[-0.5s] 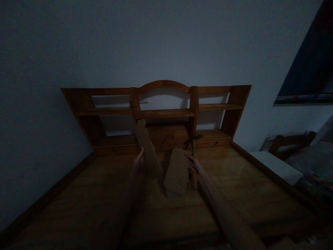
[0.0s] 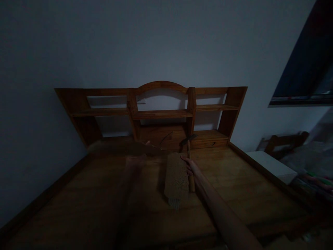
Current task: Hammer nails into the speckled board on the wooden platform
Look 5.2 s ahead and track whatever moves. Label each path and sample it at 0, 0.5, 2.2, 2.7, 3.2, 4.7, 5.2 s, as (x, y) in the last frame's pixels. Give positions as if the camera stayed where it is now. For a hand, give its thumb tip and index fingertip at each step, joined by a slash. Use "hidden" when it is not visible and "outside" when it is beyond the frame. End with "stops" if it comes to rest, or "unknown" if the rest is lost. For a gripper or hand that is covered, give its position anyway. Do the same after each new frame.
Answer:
speckled board with red stripe: (127, 149) (168, 178) (167, 183) (166, 185) (167, 186) (170, 187) (170, 187)
wooden-handled hammer: (189, 156) (189, 156) hidden (178, 160) (178, 160) (186, 152) hidden
left hand: (146, 156)/(146, 150) (167, 164)/(170, 167) (169, 171)/(162, 157) (171, 173)/(167, 164) (168, 172)/(163, 163) (155, 168)/(156, 169) (154, 160)/(155, 159)

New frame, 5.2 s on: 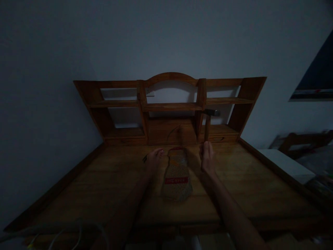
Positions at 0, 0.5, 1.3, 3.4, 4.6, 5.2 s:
small metal nail: (161, 152) (173, 155) (176, 157) hidden (170, 152) (171, 153)
left hand: (162, 151)/(163, 150) (171, 153)/(170, 154) (175, 154)/(176, 156) (186, 156)/(192, 154) (170, 152)/(171, 152) (171, 152)/(171, 153)

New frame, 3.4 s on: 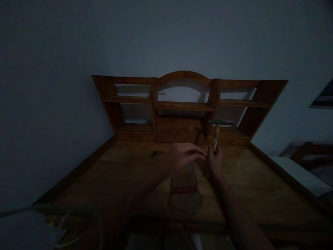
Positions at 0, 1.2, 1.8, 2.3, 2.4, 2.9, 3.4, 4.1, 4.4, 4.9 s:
left hand: (201, 156)/(206, 155) (179, 150)/(179, 150) (180, 151)/(180, 151) (180, 149)/(179, 150) (180, 149)/(179, 149) (182, 151)/(182, 151) (183, 154)/(182, 153) stops

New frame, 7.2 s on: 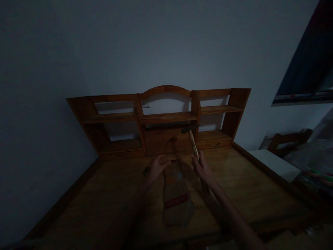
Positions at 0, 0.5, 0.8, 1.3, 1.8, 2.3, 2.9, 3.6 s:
left hand: (170, 162)/(167, 157) (167, 162)/(169, 164) (167, 163)/(169, 165) stops

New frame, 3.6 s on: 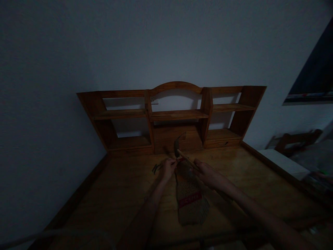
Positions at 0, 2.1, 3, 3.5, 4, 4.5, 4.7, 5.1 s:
wooden-handled hammer: (187, 159) (193, 165) stops
right hand: (193, 170)/(191, 168) (200, 177)/(199, 176) (201, 179)/(201, 179) (200, 179)/(200, 179) (200, 178)/(199, 177) stops

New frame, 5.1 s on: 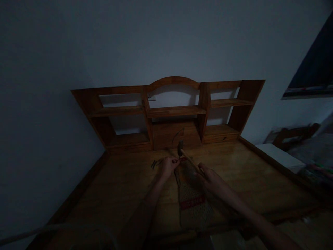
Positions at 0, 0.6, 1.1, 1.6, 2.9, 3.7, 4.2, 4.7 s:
wooden-handled hammer: (190, 161) (191, 161) (191, 163) (191, 162) (206, 162) (204, 162) (203, 163) (202, 163)
left hand: (179, 161)/(180, 162) (180, 161)/(181, 161) (180, 160)/(181, 162) (179, 160)/(180, 160) (159, 161)/(158, 161) unknown
right hand: (196, 173)/(195, 172) (197, 173)/(196, 173) (197, 175)/(196, 173) (197, 174)/(196, 173) (214, 178)/(213, 175) (213, 179)/(211, 175) (212, 178)/(210, 175) (211, 179)/(208, 174)

